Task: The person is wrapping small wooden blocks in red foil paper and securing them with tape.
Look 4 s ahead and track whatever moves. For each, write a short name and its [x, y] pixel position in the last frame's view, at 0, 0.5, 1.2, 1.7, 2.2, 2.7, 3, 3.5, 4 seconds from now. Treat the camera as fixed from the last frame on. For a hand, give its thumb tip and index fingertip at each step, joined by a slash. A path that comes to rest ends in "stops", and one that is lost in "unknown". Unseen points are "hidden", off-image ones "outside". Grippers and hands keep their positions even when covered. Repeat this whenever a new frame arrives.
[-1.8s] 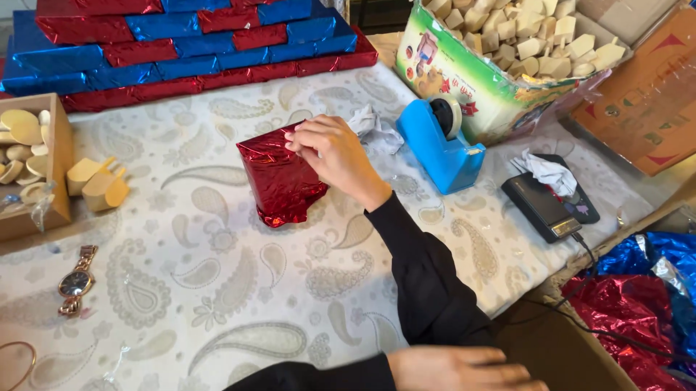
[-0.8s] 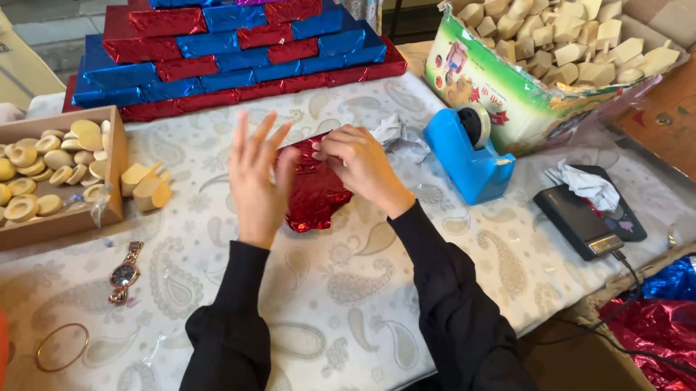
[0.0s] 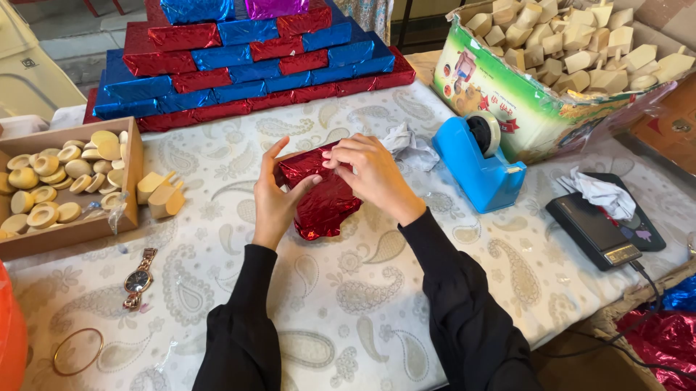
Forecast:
left hand: [319, 178]/[285, 138] [311, 183]/[311, 160] [313, 185]/[320, 174] [314, 171]/[277, 138] [312, 173]/[276, 143] [316, 175]/[284, 147] [319, 176]/[287, 149] stops
right hand: [334, 168]/[333, 164] [337, 170]/[336, 164] [338, 169]/[332, 162] [337, 168]/[333, 162] [348, 163]/[339, 133] [593, 109]/[623, 98] [457, 109]/[471, 128] [483, 106]/[568, 37] [476, 123]/[483, 112]

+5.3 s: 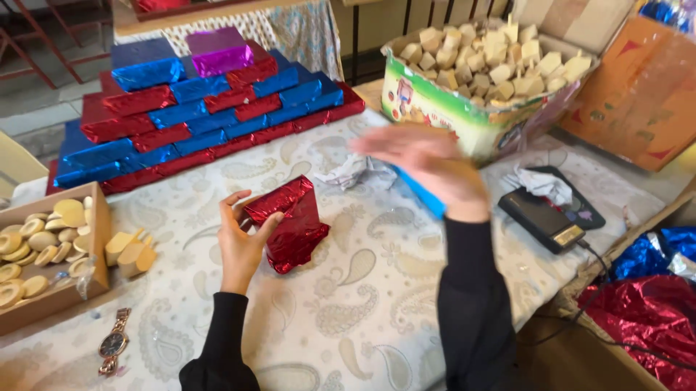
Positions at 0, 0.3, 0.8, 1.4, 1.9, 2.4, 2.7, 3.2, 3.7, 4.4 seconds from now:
left hand: [279, 214]/[247, 193] [279, 215]/[246, 193] [281, 214]/[250, 195] [282, 216]/[251, 195] [281, 214]/[250, 194] [277, 213]/[245, 193] [277, 212]/[244, 192] [277, 212]/[246, 192] [279, 212]/[247, 192] [273, 215]/[229, 188]
right hand: [412, 165]/[371, 140] [463, 139]/[460, 134] [445, 164]/[457, 165] [461, 160]/[463, 150] [470, 179]/[486, 170] [479, 168]/[495, 163] [308, 200]/[320, 192] [290, 210]/[304, 207] [289, 209]/[311, 216] [295, 228]/[316, 232]

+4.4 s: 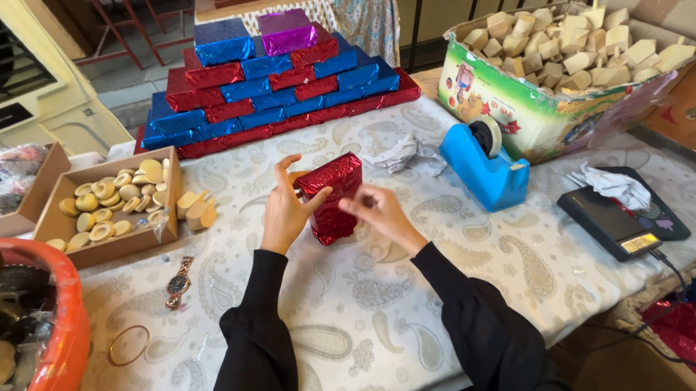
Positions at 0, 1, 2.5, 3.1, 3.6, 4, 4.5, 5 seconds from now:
red foil-wrapped box: [332, 197] [357, 181] [349, 198] [354, 200] [351, 196] [351, 197] [348, 191] [346, 196]
left hand: [327, 187]/[291, 156] [343, 203]/[321, 156] [340, 174]/[332, 155] [365, 131]/[355, 138] [336, 184]/[325, 149] [343, 173]/[341, 159] [338, 167]/[332, 152] [367, 178]/[359, 144]
right hand: [345, 203]/[364, 210] [380, 188]/[387, 149] [370, 186]/[368, 163] [367, 188]/[368, 167] [376, 180]/[377, 163] [373, 175]/[376, 164] [375, 176]/[381, 159] [371, 179]/[384, 148]

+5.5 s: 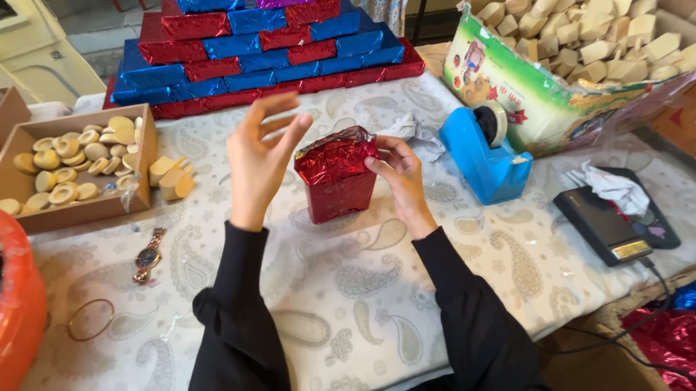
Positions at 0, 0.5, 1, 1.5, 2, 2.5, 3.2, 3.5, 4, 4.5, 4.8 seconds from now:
red foil-wrapped box: [338, 176] [341, 164] [342, 170] [344, 179] [344, 184] [339, 184] [341, 184] [342, 184] [339, 179] [342, 190] [340, 190]
left hand: [313, 120]/[299, 103] [313, 144]/[307, 138] [325, 150]/[316, 120] [336, 169]/[325, 139] [325, 173]/[343, 154] [321, 166]/[340, 151] [329, 177]/[331, 164] [330, 178]/[334, 156] [323, 170]/[330, 158] [330, 175]/[330, 161] [334, 170]/[327, 164]
right hand: [368, 161]/[373, 141] [370, 155]/[375, 141] [371, 153]/[366, 147] [367, 168]/[377, 135] [369, 165]/[365, 157] [365, 172]/[355, 161] stops

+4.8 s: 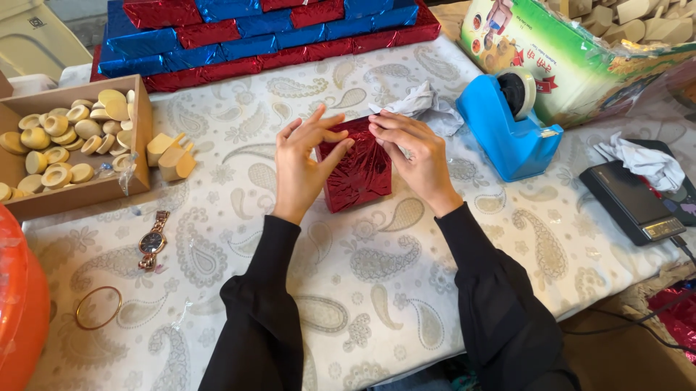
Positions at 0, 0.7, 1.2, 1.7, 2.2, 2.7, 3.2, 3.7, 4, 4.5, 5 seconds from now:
red foil-wrapped box: [356, 165] [342, 148] [343, 148] [343, 147] [342, 148] [339, 149] [338, 147] stops
left hand: [349, 143]/[341, 136] [339, 139]/[298, 114] [341, 142]/[306, 117] [339, 141]/[309, 117] [339, 141]/[310, 119] [340, 139]/[308, 116] [339, 139]/[306, 115] [342, 139]/[309, 114] [342, 139]/[309, 113] [333, 134]/[299, 111] [332, 135]/[299, 112]
right hand: [380, 138]/[375, 130] [521, 80]/[521, 70] [535, 121]/[544, 126] [548, 120]/[543, 114] [553, 140]/[576, 134] [572, 142]/[595, 141] [362, 127]/[379, 120] [356, 125]/[374, 124] [355, 127]/[373, 136] [353, 143]/[361, 141] [357, 155]/[345, 124]

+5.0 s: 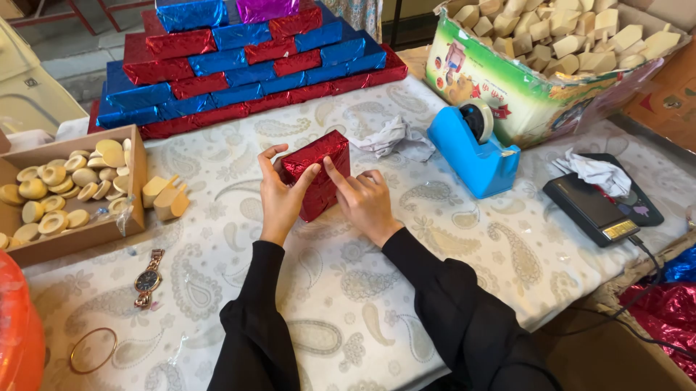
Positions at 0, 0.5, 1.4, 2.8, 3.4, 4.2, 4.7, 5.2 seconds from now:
red foil-wrapped box: [319, 174] [341, 176] [366, 137] [352, 27] outside outside stops
purple foil-wrapped box: [268, 10] [268, 10] [268, 10] outside [166, 53] [167, 49] [173, 59] outside
left hand: [316, 166]/[284, 148] [325, 175]/[306, 149] [294, 185]/[281, 159] [239, 18]/outside [179, 83]/[144, 46] [187, 84]/[154, 42] [195, 92]/[180, 54] [144, 57]/[109, 30]
right hand: [341, 183]/[327, 156] [375, 154]/[374, 149] [392, 153]/[385, 149] [385, 86]/[383, 87] outside outside [219, 82]/[184, 57] [237, 12]/outside

